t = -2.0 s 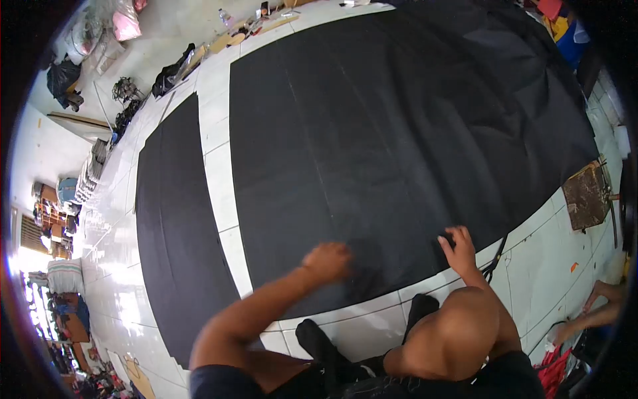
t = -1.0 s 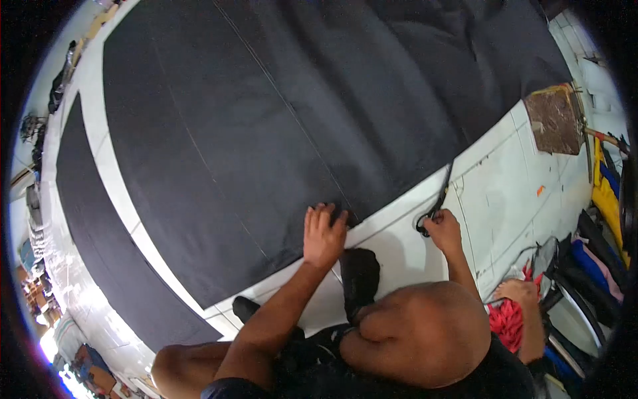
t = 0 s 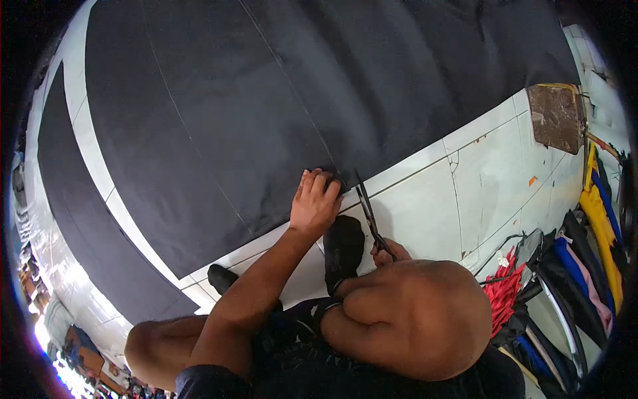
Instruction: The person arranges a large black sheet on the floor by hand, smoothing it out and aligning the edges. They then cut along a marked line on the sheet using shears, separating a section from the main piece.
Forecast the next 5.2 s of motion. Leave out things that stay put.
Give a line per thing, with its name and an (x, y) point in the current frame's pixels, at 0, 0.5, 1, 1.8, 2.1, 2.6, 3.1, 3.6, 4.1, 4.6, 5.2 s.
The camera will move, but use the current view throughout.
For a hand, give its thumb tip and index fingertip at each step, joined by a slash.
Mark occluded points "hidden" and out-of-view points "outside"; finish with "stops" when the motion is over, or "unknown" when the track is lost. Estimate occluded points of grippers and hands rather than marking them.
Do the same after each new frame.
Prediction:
black-handled shears: (372, 221) (365, 221) (362, 220) (359, 213) (359, 211) (354, 200) (350, 192) (343, 180) (334, 166) (334, 164) (316, 125)
right hand: (377, 253)/(377, 255) (366, 250)/(372, 250) (363, 250)/(373, 249) (360, 241)/(367, 244) (361, 242)/(371, 243) (354, 232)/(363, 234) (347, 221)/(358, 223) (342, 211)/(355, 214) (335, 197)/(349, 205) (334, 195)/(349, 203) (314, 158)/(338, 171)

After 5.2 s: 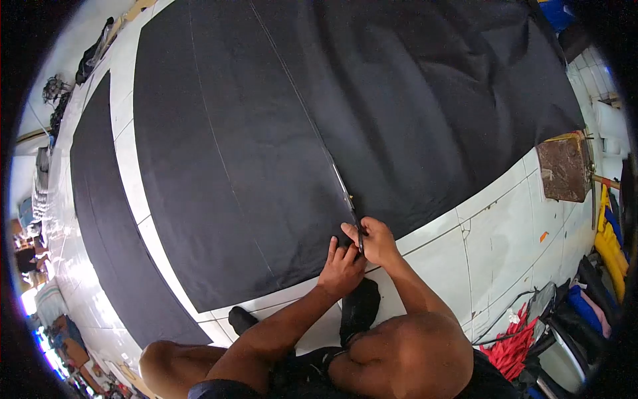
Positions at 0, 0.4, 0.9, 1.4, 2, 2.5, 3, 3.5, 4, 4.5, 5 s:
black-handled shears: (349, 201) (337, 173) (326, 151) (311, 115) (296, 84) (284, 64) (275, 46) (270, 34) (268, 32) (266, 30) (261, 23)
left hand: (361, 269)/(363, 252) (361, 267)/(369, 246) (361, 269)/(368, 243) (363, 272)/(371, 246) (361, 272)/(367, 246) (364, 273)/(369, 245) (365, 272)/(370, 246) (363, 260)/(367, 232) (272, 72)/(256, 64) (274, 75)/(258, 68) (274, 78)/(259, 73)
right hand: (343, 227)/(362, 239) (329, 197)/(348, 211) (321, 172)/(339, 187) (304, 136)/(325, 149) (285, 99)/(305, 120) (275, 76)/(294, 90) (266, 54)/(283, 71) (259, 42)/(274, 54) (261, 40)/(273, 55) (260, 39)/(275, 47) (255, 32)/(268, 37)

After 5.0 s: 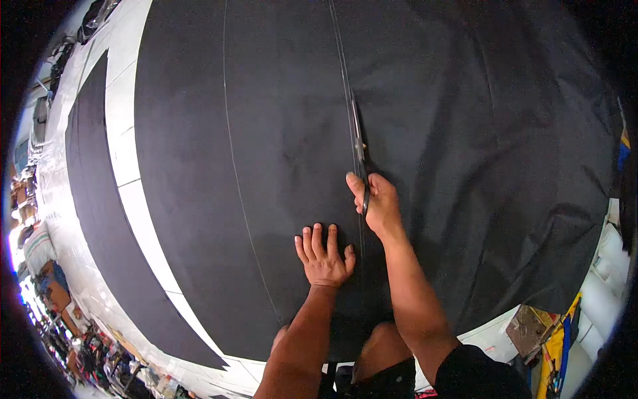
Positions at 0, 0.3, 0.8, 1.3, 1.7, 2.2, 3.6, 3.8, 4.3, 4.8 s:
black-handled shears: (360, 150) (356, 105) (350, 58) (353, 57) (347, 58) (340, 18) outside outside outside outside
left hand: (347, 246)/(331, 228) (348, 247)/(332, 227) (348, 247)/(331, 228) (302, 62)/(282, 47) (302, 57)/(281, 41) (302, 61)/(281, 46) stops
right hand: (348, 177)/(362, 195) (343, 129)/(357, 155) (332, 77)/(350, 105) (334, 78)/(354, 102) (334, 79)/(354, 100) (328, 36)/(345, 62) outside outside outside outside

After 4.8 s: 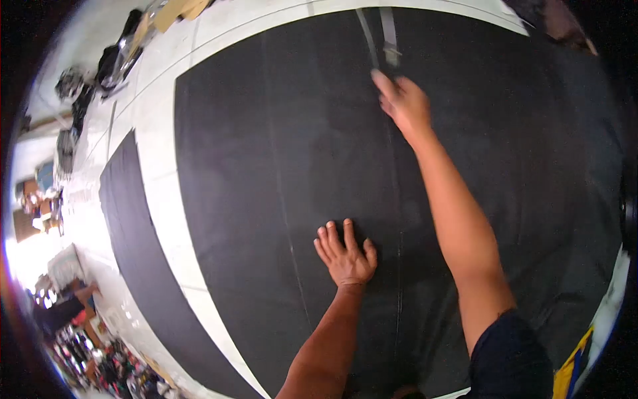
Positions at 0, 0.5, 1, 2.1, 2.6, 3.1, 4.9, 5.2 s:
black-handled shears: (392, 55) (448, 329) (443, 329) (456, 388) (447, 398) stops
black fabric panel with chalk line: (285, 204) (285, 204) (285, 204) (317, 339) (318, 357) (293, 381) (228, 362) (229, 376)
left hand: (367, 240)/(347, 221) (359, 245)/(337, 225) (335, 311)/(312, 293) (281, 397)/(265, 390) (277, 395)/(264, 389) outside (245, 398)/(247, 394) outside
right hand: (378, 75)/(382, 94) (434, 329)/(456, 324) (430, 331)/(456, 326) (434, 394)/(441, 393) outside/(399, 396) (354, 394)/(374, 392) (282, 390)/(285, 380) (279, 395)/(280, 386)

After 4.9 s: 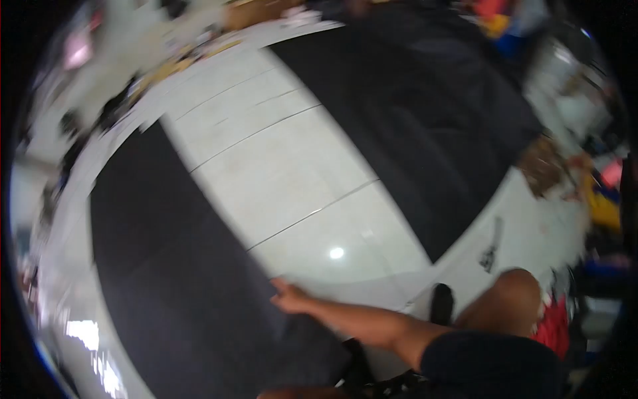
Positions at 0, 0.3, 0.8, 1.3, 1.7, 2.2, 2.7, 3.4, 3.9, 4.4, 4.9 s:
large black fabric sheet: (429, 115) (429, 115) (429, 115) (429, 115) (429, 115) (438, 123) (454, 103) (418, 109) (382, 138) (355, 154) (357, 155)
black fabric panel with chalk line: (194, 269) (194, 304) (173, 312) (151, 314) (151, 297) stops
left hand: outside outside outside (232, 357)/(210, 355) (236, 349)/(219, 342) (231, 324)/(214, 317) (395, 163)/(389, 177) (177, 223)/(183, 224) (227, 318)/(230, 318) (244, 325)/(244, 328) (240, 327)/(241, 331)
right hand: (272, 299)/(272, 281) (269, 305)/(267, 288) (254, 337)/(251, 321) (390, 223)/(381, 208) (438, 254)/(431, 223) (440, 248)/(436, 230) (420, 183)/(418, 177) (465, 152)/(459, 144) (448, 212)/(444, 201) (465, 214)/(456, 197) (467, 215)/(459, 205)

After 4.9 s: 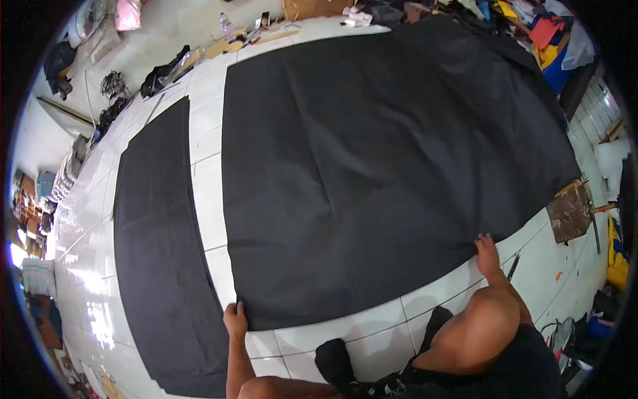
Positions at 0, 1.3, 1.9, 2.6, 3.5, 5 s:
large black fabric sheet: (389, 165) (385, 169) (370, 177) stops
black fabric panel with chalk line: (161, 249) (161, 249) (161, 249) (164, 267) (250, 262) (311, 222)
left hand: (239, 303)/(239, 307) (255, 316)/(250, 323) (242, 316)/(232, 318) (198, 322)/(200, 323) (236, 303)/(231, 303) (226, 231)/(218, 232)
right hand: (485, 247)/(480, 235) (482, 250)/(485, 236) (475, 241)/(484, 232) (476, 243)/(482, 234) (328, 246)/(337, 236) (399, 216)/(404, 216)

